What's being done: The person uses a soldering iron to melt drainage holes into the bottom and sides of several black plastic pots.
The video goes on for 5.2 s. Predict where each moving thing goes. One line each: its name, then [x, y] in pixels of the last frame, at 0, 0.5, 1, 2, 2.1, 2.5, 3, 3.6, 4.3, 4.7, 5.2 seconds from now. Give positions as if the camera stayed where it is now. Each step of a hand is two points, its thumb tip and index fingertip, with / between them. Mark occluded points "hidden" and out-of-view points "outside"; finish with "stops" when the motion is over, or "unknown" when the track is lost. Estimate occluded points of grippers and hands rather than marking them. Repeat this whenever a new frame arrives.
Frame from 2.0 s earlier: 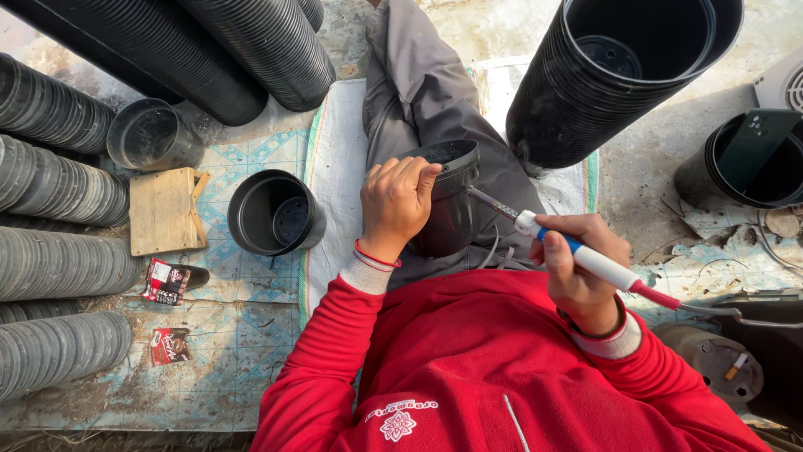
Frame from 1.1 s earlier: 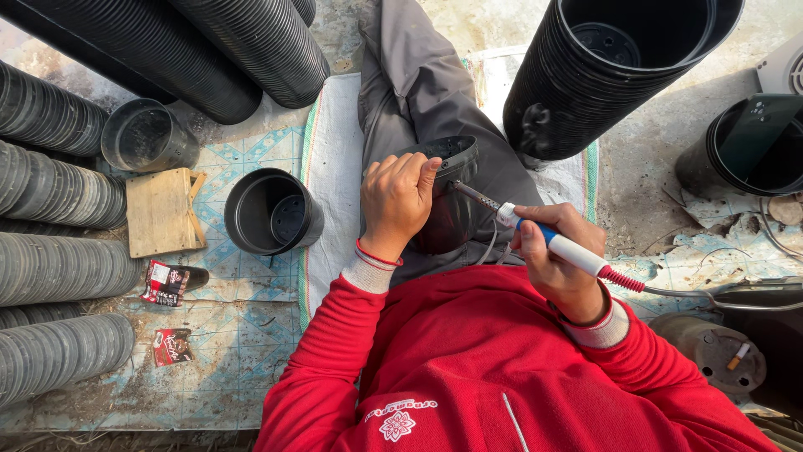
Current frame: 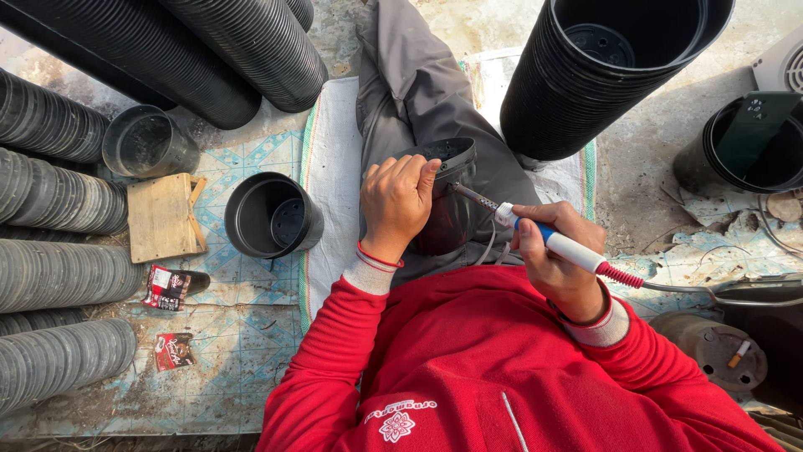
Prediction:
soldering iron with white and blue handle: [540, 231] [538, 227] [533, 224] [608, 226] [617, 189] [558, 143] [559, 155] [537, 236] [529, 235] [535, 236] [527, 234]
black plastic pot: [440, 196] [440, 197] [439, 198] [437, 201] [452, 222] [469, 250] [432, 199] [426, 195] stops
left hand: [439, 159]/[419, 185] [439, 163]/[420, 188] [440, 166]/[420, 190] [410, 162]/[397, 190] [396, 167]/[390, 195] [363, 182]/[415, 190] [423, 175]/[405, 203] [422, 156]/[409, 185] stops
right hand: [524, 216]/[522, 213] [520, 212]/[519, 210] [511, 210]/[514, 207] [600, 210]/[594, 203] [618, 184]/[611, 170] [584, 133]/[555, 131] [560, 154]/[552, 144] [524, 226]/[519, 218] [516, 221]/[512, 214] stops

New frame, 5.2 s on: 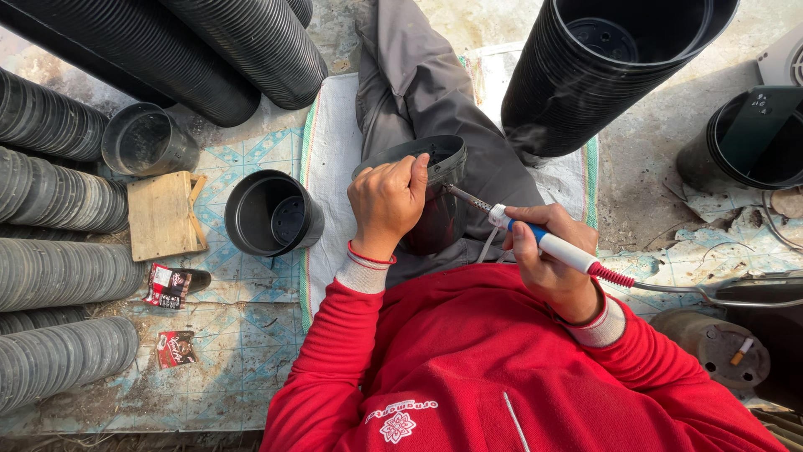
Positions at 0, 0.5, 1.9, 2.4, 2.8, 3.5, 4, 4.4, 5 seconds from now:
soldering iron with white and blue handle: [529, 232] [528, 232] [514, 234] [596, 252] [565, 136] [545, 158] [529, 245] [520, 242] [515, 241]
black plastic pot: [427, 192] [427, 195] [426, 197] [421, 193] [458, 247] [445, 213] [428, 197] stops
left hand: [424, 154]/[411, 184] [428, 161]/[409, 191] [430, 166]/[409, 197] [412, 154]/[399, 182] [365, 176]/[380, 213] [435, 186]/[415, 212] [410, 161]/[397, 187] stops
right hand: [519, 219]/[515, 213] [508, 217]/[508, 212] [493, 222]/[500, 215] [581, 232]/[573, 223] [580, 130]/[561, 113] [540, 156]/[537, 133] [515, 233]/[514, 221] [505, 231]/[503, 220] [499, 231]/[499, 221]

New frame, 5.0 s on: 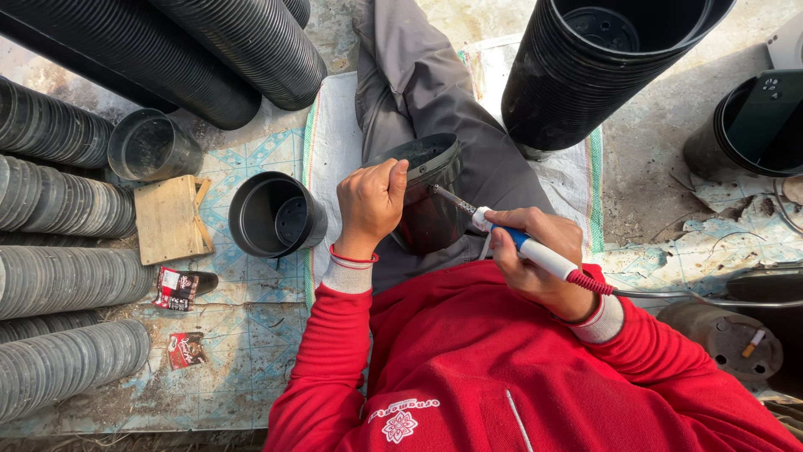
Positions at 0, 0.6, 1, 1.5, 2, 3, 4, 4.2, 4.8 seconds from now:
soldering iron with white and blue handle: [512, 236] [508, 236] [506, 234] [503, 235] [518, 244] outside [699, 183] [681, 191] [652, 259]
black plastic pot: [422, 192] [422, 194] [424, 195] [425, 195] [429, 196] outside [485, 39] stops
black plastic pot: [276, 215] [276, 215] [276, 215] [276, 215] [276, 215] [276, 215] [242, 208] [250, 204] [262, 204]
left hand: [405, 160]/[393, 188] [413, 166]/[392, 195] [414, 167]/[393, 197] [416, 171]/[395, 199] [417, 169]/[399, 195] [602, 24]/[627, 5] [262, 222]/[247, 222] [266, 224]/[256, 227] [267, 218]/[253, 222]
right hand: [496, 227]/[495, 217] [487, 227]/[491, 217] [486, 226]/[490, 217] [485, 226]/[489, 216] [501, 232]/[501, 224] outside [771, 239]/[715, 249] [750, 240]/[698, 248] [650, 249]/[675, 248]

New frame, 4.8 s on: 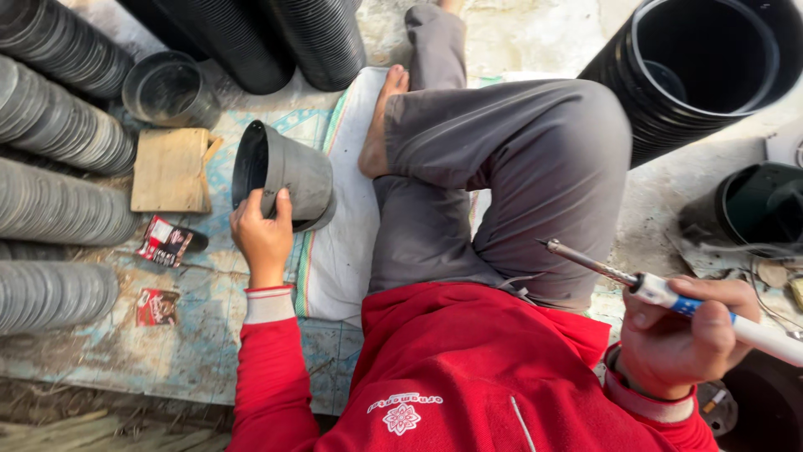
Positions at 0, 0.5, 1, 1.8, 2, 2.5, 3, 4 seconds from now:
soldering iron with white and blue handle: [680, 304] [674, 289] [672, 279] [660, 274] [660, 271] [656, 268] [648, 267] [641, 268]
left hand: [284, 191]/[268, 191] [281, 195]/[264, 186] [279, 194]/[262, 194] [292, 190]/[256, 186] [276, 184]/[255, 187] [274, 196]/[262, 181] [308, 212]/[301, 199] [313, 203]/[304, 205]
right hand: [680, 295]/[704, 298] [714, 305]/[677, 302] [716, 300]/[675, 284] [701, 289]/[663, 289] [700, 282]/[660, 286] [697, 281]/[658, 279] [683, 278]/[651, 278] [671, 267]/[643, 275]

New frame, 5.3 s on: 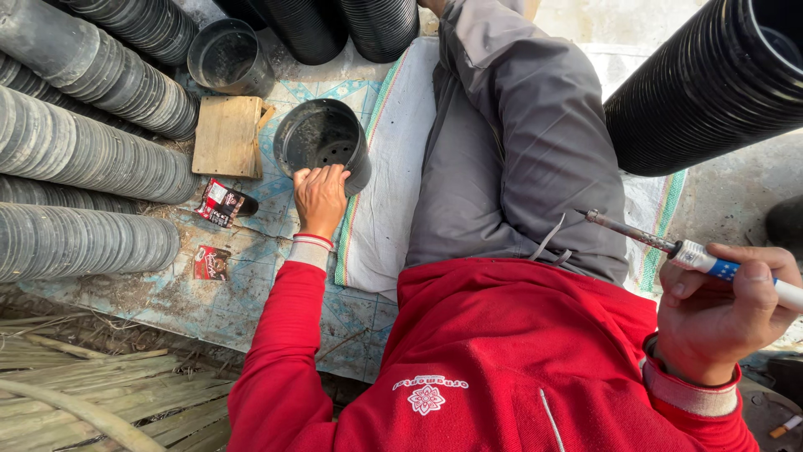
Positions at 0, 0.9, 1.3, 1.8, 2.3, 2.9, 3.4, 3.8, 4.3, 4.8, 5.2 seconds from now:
soldering iron with white and blue handle: [715, 265] [710, 266] [712, 270] [706, 269] [705, 250] [665, 239] [667, 275] [633, 274] [612, 261] stops
black plastic pot: [321, 146] [326, 148] [305, 147] [315, 145] [422, 157] [489, 186] [506, 191] stops
left hand: [348, 170]/[342, 175] [355, 172]/[349, 172] [328, 171]/[321, 174] [341, 171]/[330, 175] [351, 161]/[359, 181] [508, 218]/[511, 172] [496, 168]/[496, 157] [499, 158]/[477, 181] [502, 155]/[478, 181] [504, 155]/[477, 183] [508, 160]/[479, 187]
right hand: [756, 272]/[716, 275] [748, 270]/[711, 279] [748, 270]/[713, 275] [744, 266]/[706, 274] [718, 275]/[712, 229] [676, 253]/[672, 212] [674, 270]/[652, 252] [633, 262]/[620, 249] [601, 247]/[597, 234] [599, 246]/[593, 232] [594, 243]/[593, 233]

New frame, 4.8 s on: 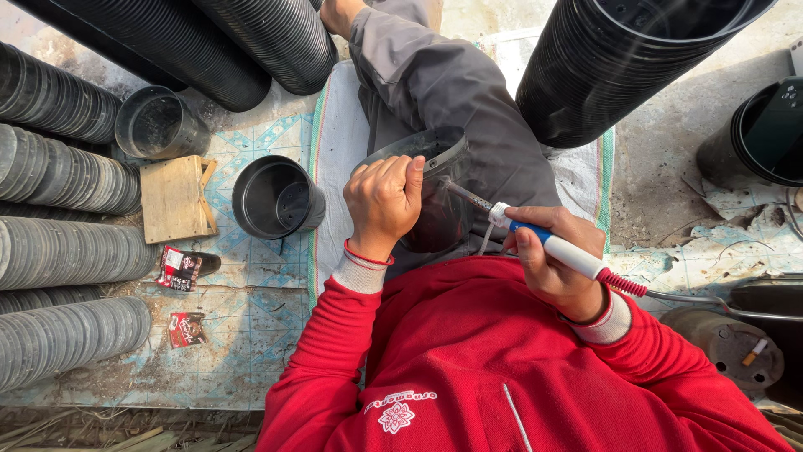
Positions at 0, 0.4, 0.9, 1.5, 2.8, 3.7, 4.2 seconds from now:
soldering iron with white and blue handle: [534, 234] [535, 234] [533, 230] [531, 227] [547, 139] [526, 125] [542, 134]
black plastic pot: [427, 188] [427, 189] [430, 190] [430, 191] [467, 268] [446, 224] [437, 207]
left hand: [420, 154]/[405, 186] [424, 158]/[408, 190] [427, 160]/[409, 192] [430, 161]/[409, 194] [338, 213]/[390, 228] [444, 236]/[419, 224] [409, 203]/[394, 225]
right hand: [522, 222]/[515, 210] [518, 220]/[515, 211] [512, 218]/[511, 210] [508, 215]/[508, 208] [573, 133]/[536, 119] [524, 115]/[509, 108] [543, 126]/[527, 115]

